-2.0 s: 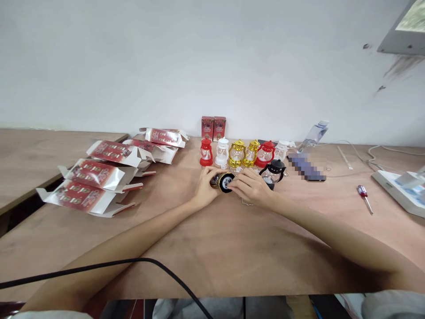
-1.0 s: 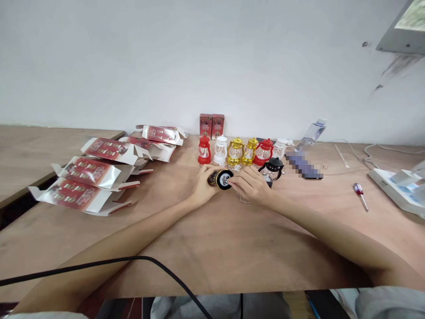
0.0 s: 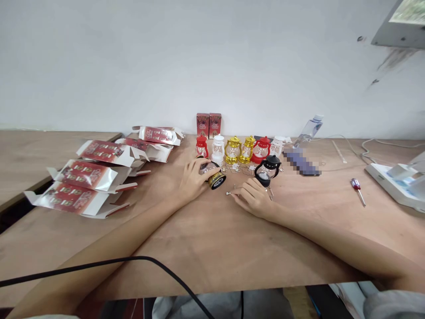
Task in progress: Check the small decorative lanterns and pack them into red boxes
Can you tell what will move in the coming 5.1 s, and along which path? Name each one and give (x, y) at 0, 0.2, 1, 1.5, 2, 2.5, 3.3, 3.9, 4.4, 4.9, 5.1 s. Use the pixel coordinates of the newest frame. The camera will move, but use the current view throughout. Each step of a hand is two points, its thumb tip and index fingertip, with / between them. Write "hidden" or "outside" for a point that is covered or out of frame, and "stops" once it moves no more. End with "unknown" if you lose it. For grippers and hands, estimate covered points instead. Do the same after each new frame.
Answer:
left hand: (208, 176)/(219, 169) (212, 180)/(221, 169) (212, 179)/(218, 166) (214, 179)/(219, 166) (220, 186)/(221, 170) (222, 188)/(221, 173) (221, 186)/(220, 173) (222, 187)/(220, 173) (220, 185)/(220, 172) stops
right hand: (233, 193)/(234, 196) (229, 190)/(228, 192) (233, 205)/(230, 202) (265, 278)/(238, 264) (248, 243)/(237, 241) (223, 184)/(220, 184) (222, 180)/(219, 179) (223, 186)/(214, 188) (233, 185)/(223, 184) (228, 192)/(230, 194) (226, 195)/(229, 197)

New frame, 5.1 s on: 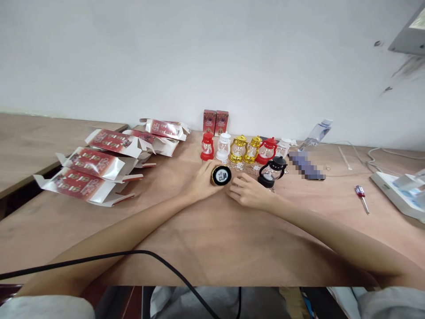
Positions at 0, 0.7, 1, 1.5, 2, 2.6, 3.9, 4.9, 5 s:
silver button battery: (230, 191) (222, 177) (222, 176) hidden hidden hidden hidden hidden hidden
small white battery cover: hidden hidden hidden hidden hidden hidden (250, 189) (223, 177) (223, 177)
right hand: (230, 192)/(233, 195) (225, 180)/(221, 178) (230, 179)/(223, 177) (248, 188)/(250, 190) (232, 178)/(232, 180) (225, 177)/(224, 179) (250, 190)/(250, 191) (227, 173)/(220, 178) (227, 173)/(220, 178)

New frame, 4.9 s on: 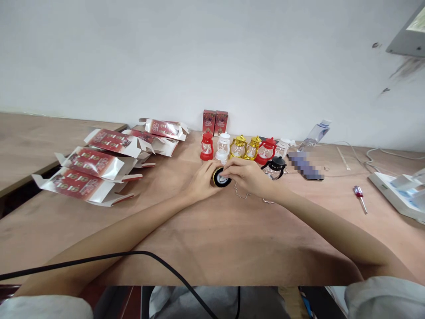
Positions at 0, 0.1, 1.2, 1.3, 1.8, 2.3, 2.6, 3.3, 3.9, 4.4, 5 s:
right hand: (227, 173)/(220, 178) (226, 173)/(219, 178) (227, 174)/(221, 180) (225, 174)/(222, 179) (224, 175)/(218, 172) (225, 175)/(221, 172) (225, 177)/(223, 174) (252, 178)/(247, 180) (245, 190)/(241, 190) (235, 181)/(231, 180) (229, 178)/(226, 178)

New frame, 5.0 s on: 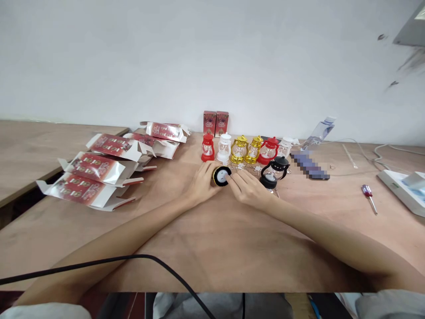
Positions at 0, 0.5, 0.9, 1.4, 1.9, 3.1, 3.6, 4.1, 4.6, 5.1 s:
bronze and black lantern: (221, 175) (221, 176) (221, 177) (222, 179) (223, 179) (221, 175) (218, 172) (217, 174) (215, 167) (223, 175)
wire lantern handle: (244, 194) (244, 194) (244, 194) (244, 194) (244, 194) (244, 194) (244, 194) (242, 195) (243, 194) (254, 189)
left hand: (223, 182)/(224, 170) (226, 183)/(223, 169) (224, 183)/(224, 169) (226, 185)/(227, 171) (220, 183)/(225, 171) (222, 181)/(222, 168) (221, 180)/(220, 167) (222, 179)/(219, 166) (221, 172)/(211, 160) (225, 172)/(218, 165)
right hand: (231, 180)/(227, 180) (233, 179)/(231, 186) (235, 177)/(228, 180) (233, 184)/(225, 180) (233, 193)/(222, 192) (232, 190)/(222, 176) (246, 196)/(242, 193) (244, 202)/(239, 202) (257, 191)/(249, 183) (251, 183)/(249, 184)

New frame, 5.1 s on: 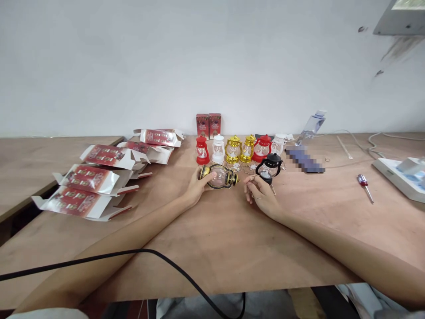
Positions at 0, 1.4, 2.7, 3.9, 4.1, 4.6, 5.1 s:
bronze and black lantern: (218, 176) (219, 175) (220, 176) (220, 180) (220, 179) (218, 176) (229, 181)
wire lantern handle: (248, 188) (241, 179) (239, 178) (238, 183) (238, 183) (238, 180) hidden
left hand: (218, 173)/(213, 167) (214, 170)/(215, 167) (215, 173)/(218, 169) (216, 173)/(220, 171) (216, 173)/(219, 170) (214, 174)/(214, 167) (230, 193)/(224, 178)
right hand: (246, 182)/(245, 184) (249, 177)/(249, 181) (246, 178)/(249, 183) (241, 183)/(242, 181) (241, 183)/(243, 181) (245, 178)/(245, 177) (256, 187)/(247, 181)

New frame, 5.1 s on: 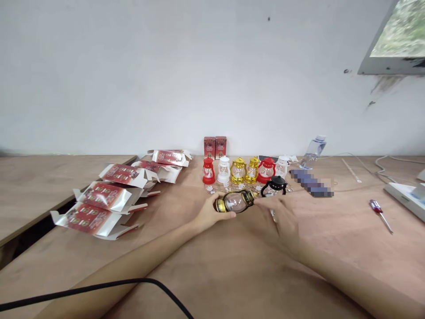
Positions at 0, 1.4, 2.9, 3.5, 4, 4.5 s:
bronze and black lantern: (235, 202) (251, 206) (248, 202) stops
open red cardboard box: (147, 167) (147, 167) (147, 167) (147, 167) (139, 168) (104, 140)
left hand: (236, 215)/(230, 199) (220, 194)/(219, 186) (152, 181)/(149, 169) (149, 186)/(150, 180) (141, 157)/(147, 155) (67, 114)/(65, 100)
right hand: (263, 210)/(253, 203) (243, 210)/(255, 192) (248, 232)/(236, 248) (248, 231)/(232, 245) (248, 231)/(232, 245) (247, 232)/(235, 248)

